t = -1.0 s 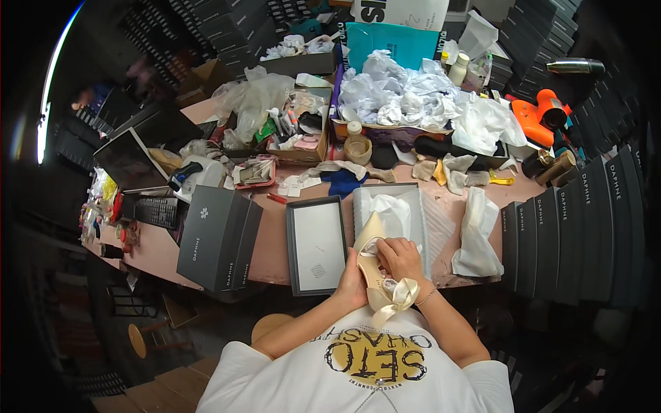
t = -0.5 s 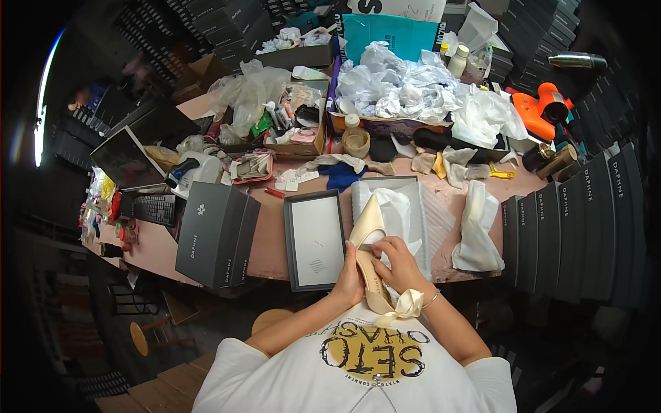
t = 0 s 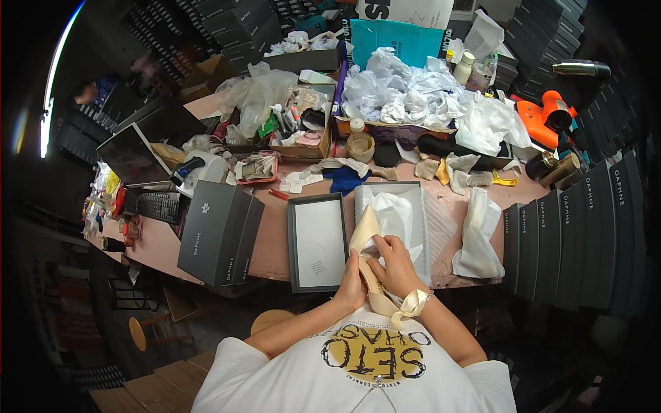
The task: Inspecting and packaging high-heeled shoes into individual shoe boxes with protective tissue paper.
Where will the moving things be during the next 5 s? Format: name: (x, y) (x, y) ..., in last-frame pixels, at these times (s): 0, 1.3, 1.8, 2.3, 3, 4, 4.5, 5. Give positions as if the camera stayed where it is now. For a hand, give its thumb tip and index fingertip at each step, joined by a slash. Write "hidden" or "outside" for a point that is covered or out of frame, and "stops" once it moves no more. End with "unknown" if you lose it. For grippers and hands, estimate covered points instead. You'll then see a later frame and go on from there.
cream high-heeled shoe with bow: (372, 263) (353, 275) (367, 275) (356, 271) (358, 264) (352, 262) (359, 268) (361, 270)
white shoe toe insert: (372, 245) (350, 258) (365, 254) (365, 262) (389, 222) stops
left hand: (349, 249)/(371, 247) (327, 256)/(358, 256) (345, 254)/(366, 257) (334, 252)/(355, 251) (333, 247)/(358, 246) (335, 208)/(344, 215) (343, 213)/(353, 217) (349, 219)/(360, 219)
right hand: (373, 260)/(377, 236) (378, 251)/(374, 233) (366, 266)/(364, 257) (379, 253)/(380, 238) (376, 243)/(377, 235) (322, 250)/(331, 248) (333, 261)/(340, 251) (357, 272)/(355, 245)

